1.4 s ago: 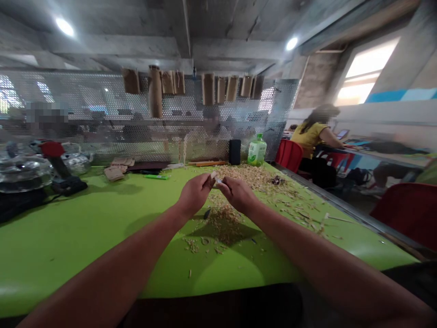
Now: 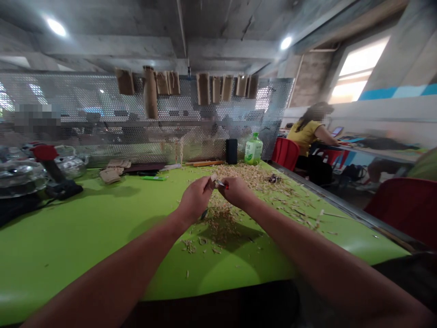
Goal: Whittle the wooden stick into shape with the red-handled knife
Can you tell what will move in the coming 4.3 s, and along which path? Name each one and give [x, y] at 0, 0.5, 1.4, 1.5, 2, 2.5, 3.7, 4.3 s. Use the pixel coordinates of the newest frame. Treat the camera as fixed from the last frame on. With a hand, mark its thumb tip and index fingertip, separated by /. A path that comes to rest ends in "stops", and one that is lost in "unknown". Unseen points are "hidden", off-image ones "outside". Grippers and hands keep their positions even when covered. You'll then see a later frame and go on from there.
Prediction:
wooden stick: [213, 179] [214, 183] [216, 196] [205, 183] [203, 183] [210, 180] [212, 182] [205, 176]
red-handled knife: [225, 186] [226, 181] [280, 169] [262, 166] [223, 182] stops
left hand: [215, 182]/[212, 191] [216, 183]/[215, 192] [217, 191]/[218, 198] [209, 188]/[213, 191] [210, 181]/[212, 186] [214, 181]/[215, 187] [215, 184]/[215, 193] [210, 180]/[208, 187]
right hand: [219, 185]/[222, 192] [225, 176]/[227, 178] [267, 168]/[267, 172] [258, 167]/[257, 169] [218, 180]/[222, 187] [217, 182]/[223, 189] [224, 175]/[224, 178] [219, 179]/[223, 186]

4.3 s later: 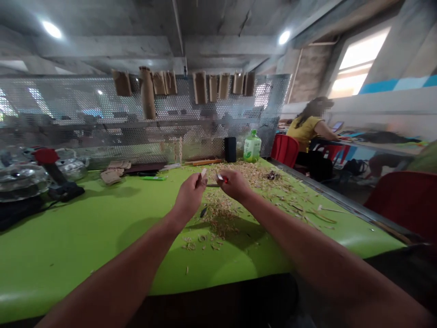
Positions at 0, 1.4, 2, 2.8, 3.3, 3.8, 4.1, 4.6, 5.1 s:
wooden stick: [203, 175] [209, 177] [209, 177] [210, 178] [211, 178] [215, 190] [205, 176] [209, 176] [209, 175]
red-handled knife: [223, 179] [223, 182] [223, 182] [222, 183] [224, 177] [263, 161] [226, 177] [223, 182] [222, 181]
left hand: [207, 179]/[206, 186] [211, 183]/[208, 188] [211, 182]/[208, 187] [211, 183]/[207, 190] [215, 183]/[214, 191] [219, 190]/[218, 198] [209, 180]/[209, 187] [212, 180]/[214, 183] [212, 180]/[214, 183]
right hand: [218, 177]/[222, 184] [214, 181]/[220, 187] [214, 181]/[220, 188] [216, 184]/[221, 190] [224, 173]/[225, 176] [254, 163]/[253, 166] [218, 175]/[224, 182] [212, 180]/[222, 188] [213, 181]/[222, 188]

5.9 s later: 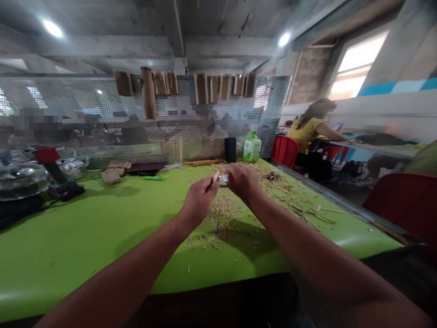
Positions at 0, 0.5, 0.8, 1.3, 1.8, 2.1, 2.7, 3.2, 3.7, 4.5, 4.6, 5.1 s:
wooden stick: [216, 178] [209, 176] [211, 177] [212, 177] [211, 179] [214, 177] [204, 177] [206, 177] [208, 176] [211, 177] stops
red-handled knife: [228, 178] [236, 171] [225, 181] [224, 182] [224, 180] [228, 175] [224, 180] [224, 182] [227, 180] [224, 184] stops
left hand: [220, 183]/[220, 191] [214, 181]/[213, 188] [213, 182]/[211, 188] [216, 182]/[214, 189] [214, 184]/[212, 192] [218, 183]/[216, 192] [207, 177]/[211, 182] [208, 177]/[211, 187] [211, 179]/[211, 185] [216, 181]/[211, 192] stops
right hand: [227, 172]/[227, 176] [229, 168]/[236, 175] [217, 180]/[226, 186] [216, 181]/[225, 187] [223, 177]/[224, 181] [229, 164]/[230, 169] [217, 177]/[223, 184] [215, 181]/[224, 187] [217, 179]/[228, 185] [215, 182]/[224, 189] stops

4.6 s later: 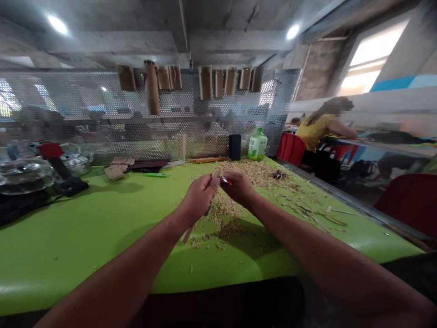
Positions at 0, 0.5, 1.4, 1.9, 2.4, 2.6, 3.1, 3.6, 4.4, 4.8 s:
wooden stick: [215, 175] [218, 177] [215, 186] [214, 174] [216, 174] [217, 174] [215, 178] [215, 177] [209, 175] [212, 174]
red-handled knife: [228, 182] [230, 183] [248, 159] [227, 180] [229, 179] [229, 179] [227, 177] [226, 174] [226, 178] [225, 179]
left hand: [220, 179]/[215, 190] [221, 182]/[216, 190] [227, 187]/[223, 188] [221, 180]/[220, 184] [223, 180]/[224, 182] [223, 180]/[224, 182] [219, 183]/[217, 189] [224, 186]/[223, 192] [213, 176]/[218, 177] [219, 178]/[219, 182]
right hand: [220, 181]/[228, 187] [222, 181]/[226, 188] [244, 161]/[243, 166] [221, 179]/[227, 184] [222, 178]/[229, 184] [222, 178]/[228, 185] [226, 173]/[227, 177] [234, 167]/[234, 170] [221, 177]/[224, 183] [221, 177]/[223, 184]

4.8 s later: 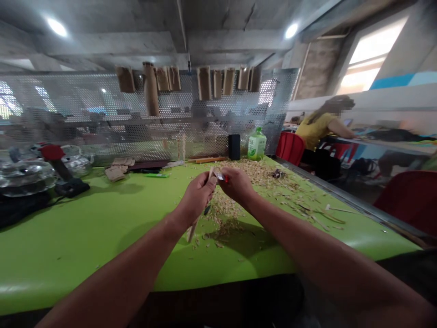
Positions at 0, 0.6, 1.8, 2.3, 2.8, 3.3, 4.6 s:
wooden stick: [211, 174] [211, 173] [214, 180] [214, 179] [211, 174] [213, 173] [224, 194]
red-handled knife: [225, 179] [225, 177] [226, 174] [263, 162] [227, 177] [226, 178] [269, 161]
left hand: [218, 178]/[218, 182] [219, 178]/[219, 183] [220, 181]/[218, 189] [219, 186]/[222, 192] [215, 178]/[217, 183] [217, 179]/[217, 186] [226, 193]/[227, 199]
right hand: [220, 177]/[222, 184] [218, 177]/[222, 184] [227, 171]/[227, 174] [258, 162]/[257, 164] [220, 176]/[226, 183] [219, 177]/[224, 185] [259, 163]/[259, 165]

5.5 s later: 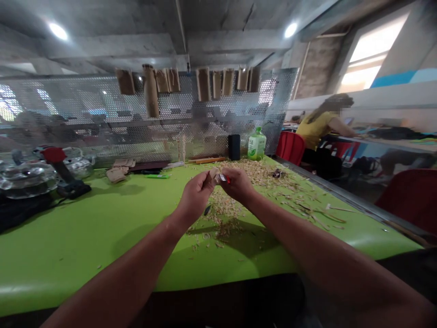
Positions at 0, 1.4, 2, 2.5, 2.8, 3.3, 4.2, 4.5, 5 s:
wooden stick: [213, 175] [214, 175] [214, 179] [224, 196] [207, 178] [213, 173] [213, 177] stops
red-handled knife: [227, 180] [228, 180] [226, 178] [229, 172] [231, 168] [226, 181] [226, 181] [225, 176] [228, 172]
left hand: [217, 179]/[219, 180] [217, 179]/[217, 185] [218, 184]/[218, 190] [225, 190]/[225, 196] [213, 177]/[216, 180] [215, 176]/[215, 183] [218, 180]/[213, 191] [218, 181]/[215, 190] [217, 179]/[220, 186]

